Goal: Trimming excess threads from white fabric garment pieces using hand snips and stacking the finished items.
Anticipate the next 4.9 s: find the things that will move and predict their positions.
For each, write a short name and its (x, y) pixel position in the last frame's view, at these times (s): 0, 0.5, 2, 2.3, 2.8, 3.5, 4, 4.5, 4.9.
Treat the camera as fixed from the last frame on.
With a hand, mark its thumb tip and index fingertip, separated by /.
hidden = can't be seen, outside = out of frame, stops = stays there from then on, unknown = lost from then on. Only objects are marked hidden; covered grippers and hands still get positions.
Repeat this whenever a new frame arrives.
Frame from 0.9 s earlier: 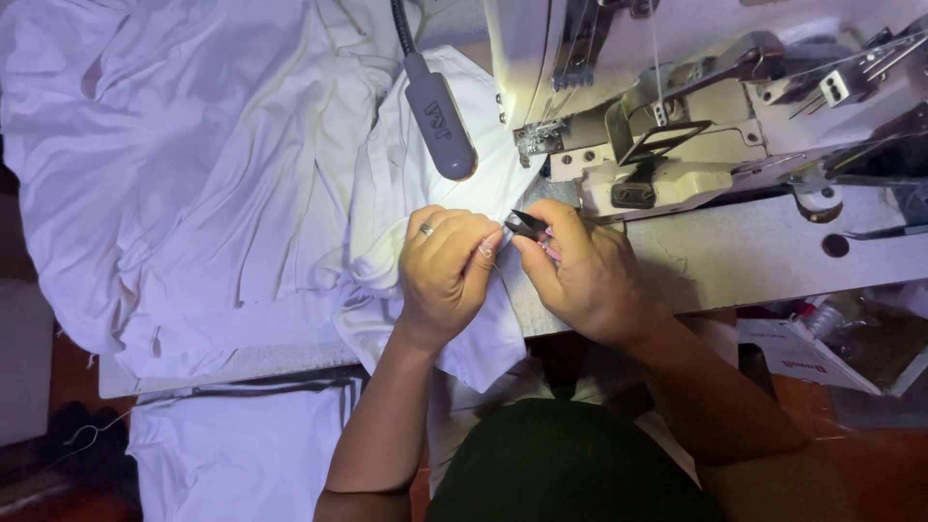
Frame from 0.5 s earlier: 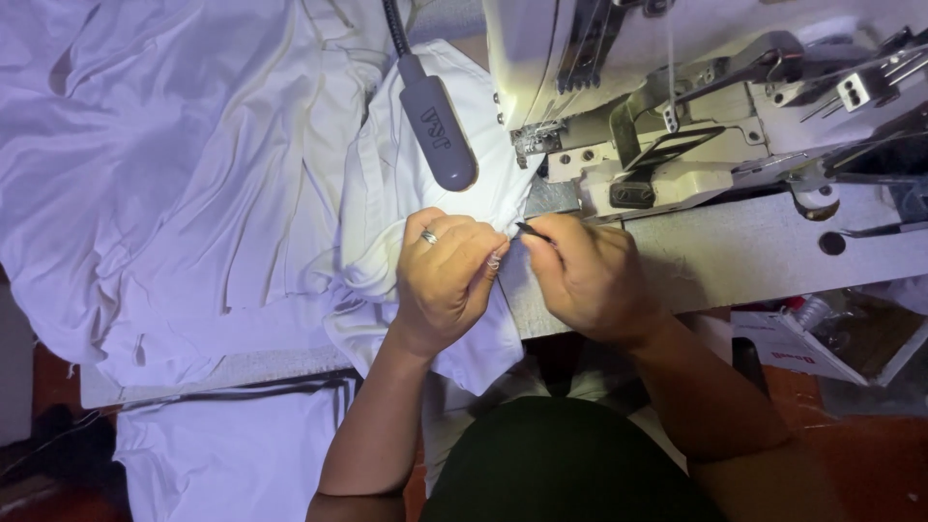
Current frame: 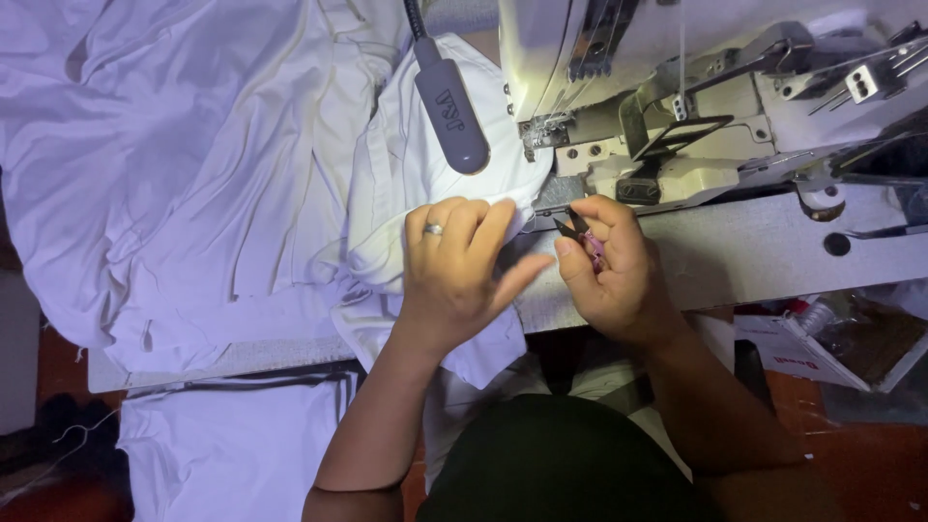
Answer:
black thread snips: (583, 236) (559, 216) (540, 223) (610, 240) (553, 266) (550, 292) (567, 275) (546, 242) (553, 251)
white garment with hem: (439, 203) (441, 201) (442, 207) (438, 204) (453, 229) (451, 219) (453, 227) (458, 215) (453, 225)
left hand: (548, 255)/(509, 212) (516, 223)/(512, 227) (518, 253)/(518, 250) (456, 216)/(417, 193) (541, 338)/(532, 322) (521, 248)/(517, 259) (518, 262)/(523, 268) (528, 262)/(532, 268) (544, 409)/(536, 365)
right hand: (558, 242)/(567, 211) (546, 225)/(543, 202) (536, 233)/(540, 215) (583, 229)/(583, 227) (528, 269)/(525, 281) (530, 289)/(523, 269) (552, 291)/(548, 244) (546, 251)/(552, 229) (531, 251)/(540, 237)

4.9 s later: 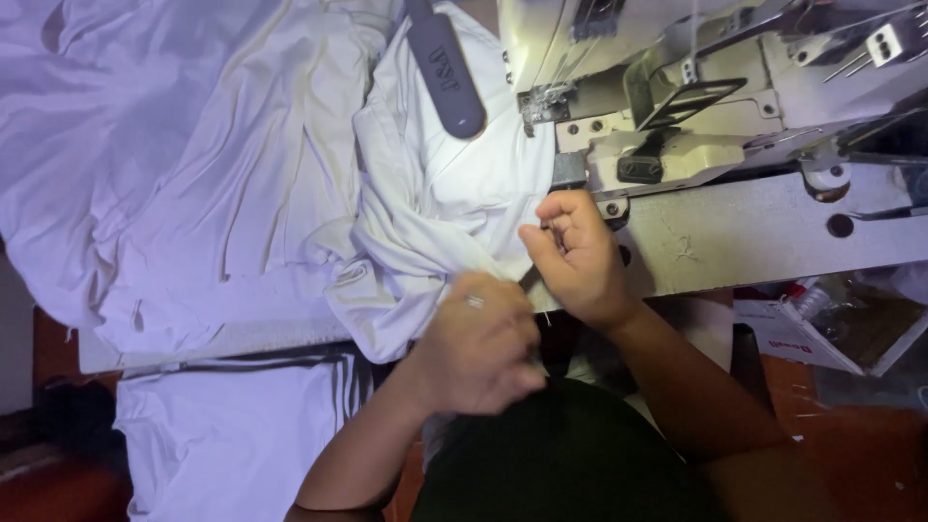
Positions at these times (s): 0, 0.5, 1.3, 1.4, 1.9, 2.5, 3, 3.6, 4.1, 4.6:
black thread snips: (552, 229) (556, 247) (573, 431) (572, 429) (580, 320) (566, 283) (567, 302) (585, 302) hidden hidden
white garment with hem: (450, 203) (454, 217) (483, 252) (484, 251) (491, 210) (485, 195) (486, 200) (492, 198) (474, 213) (459, 223)
left hand: (543, 387)/(534, 344) (456, 342)/(429, 339) (517, 220)/(492, 215) (519, 216)/(491, 207) (485, 68)/(478, 35) (451, 34)/(451, 1) (489, 49)/(505, 34) (478, 92)/(473, 89) (560, 172)/(502, 107) (547, 168)/(492, 103)
right hand: (530, 229)/(539, 214) (545, 244)/(529, 234) (546, 412)/(535, 398) (548, 408)/(534, 395) (549, 305)/(542, 290) (551, 277)/(544, 265) (538, 299)/(544, 278) (573, 302)/(566, 264) (870, 287)/(879, 260) outside

